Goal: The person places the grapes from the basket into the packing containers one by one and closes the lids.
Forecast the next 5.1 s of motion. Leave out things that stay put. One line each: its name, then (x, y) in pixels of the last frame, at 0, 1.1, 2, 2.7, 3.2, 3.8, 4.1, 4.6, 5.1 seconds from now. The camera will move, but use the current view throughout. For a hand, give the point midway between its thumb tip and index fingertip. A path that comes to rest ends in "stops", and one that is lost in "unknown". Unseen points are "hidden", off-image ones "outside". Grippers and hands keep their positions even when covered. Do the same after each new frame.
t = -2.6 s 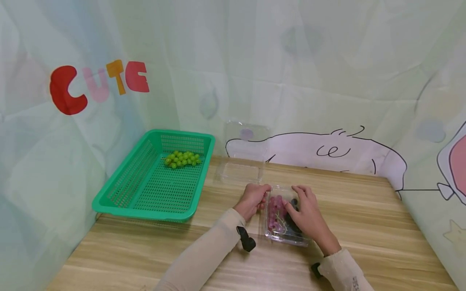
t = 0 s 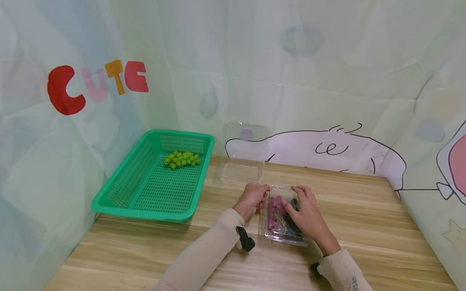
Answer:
left hand: (259, 190) (259, 190) (258, 198) (258, 200) (257, 196) (261, 190) stops
right hand: (277, 193) (277, 193) (277, 193) (278, 194) (292, 205) (298, 236) (292, 248) (286, 246) (288, 246)

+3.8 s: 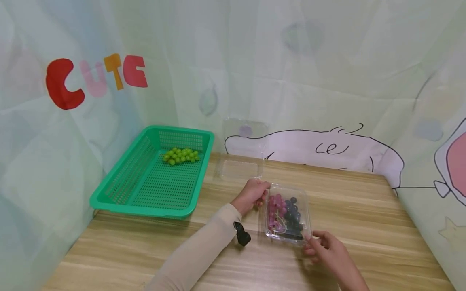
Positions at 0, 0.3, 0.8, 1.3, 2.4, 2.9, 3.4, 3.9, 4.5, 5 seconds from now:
clear plastic clamshell container of red and black grapes: (286, 214) (286, 214) (287, 215) (290, 217) (293, 221) (295, 221) (296, 218) (296, 216) stops
left hand: (260, 188) (261, 188) (260, 189) (260, 191) (256, 201) (255, 206) (256, 211) (256, 215) (259, 217) (260, 216)
right hand: (297, 233) (291, 245) (285, 243) (287, 243) (295, 246) (301, 243) (307, 235) (310, 231) (312, 227) (313, 226)

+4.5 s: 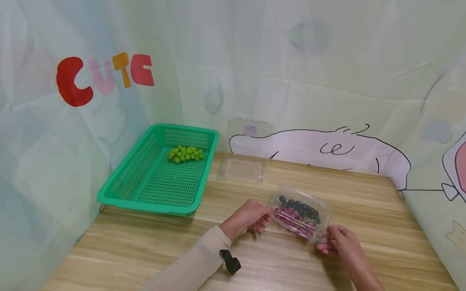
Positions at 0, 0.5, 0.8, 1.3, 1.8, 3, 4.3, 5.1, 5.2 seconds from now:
clear plastic clamshell container of red and black grapes: (299, 214) (300, 212) (300, 211) (299, 208) (300, 204) (300, 195) (298, 187) (298, 182) (298, 181)
left hand: (262, 215) (264, 215) (265, 213) (266, 211) (267, 209) (270, 203) (270, 195) (270, 190) (270, 189)
right hand: (315, 228) (317, 226) (316, 223) (317, 218) (318, 214) (317, 202) (314, 193) (313, 187) (312, 186)

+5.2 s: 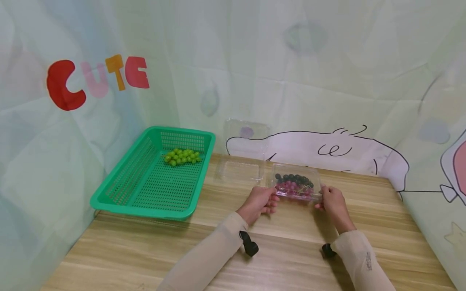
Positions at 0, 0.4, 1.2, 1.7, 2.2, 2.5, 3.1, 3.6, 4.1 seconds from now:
left hand: (268, 191) (268, 188) (269, 185) (269, 183) (269, 183) (269, 182) (270, 182) (269, 183) (263, 175)
right hand: (310, 188) (310, 186) (309, 181) (309, 180) (309, 179) (309, 178) (309, 177) (314, 181) (311, 178)

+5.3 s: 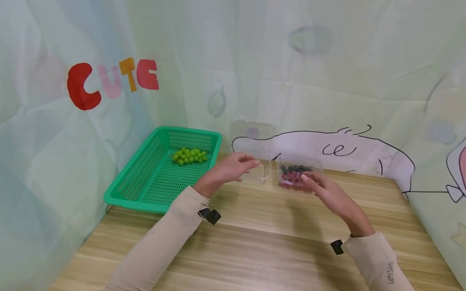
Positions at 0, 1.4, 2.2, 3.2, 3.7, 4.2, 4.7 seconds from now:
left hand: (250, 161) (227, 147) (199, 142) (187, 144) (183, 147) (181, 154) (180, 157)
right hand: (293, 175) (272, 171) (261, 168) (255, 166) (253, 165) stops

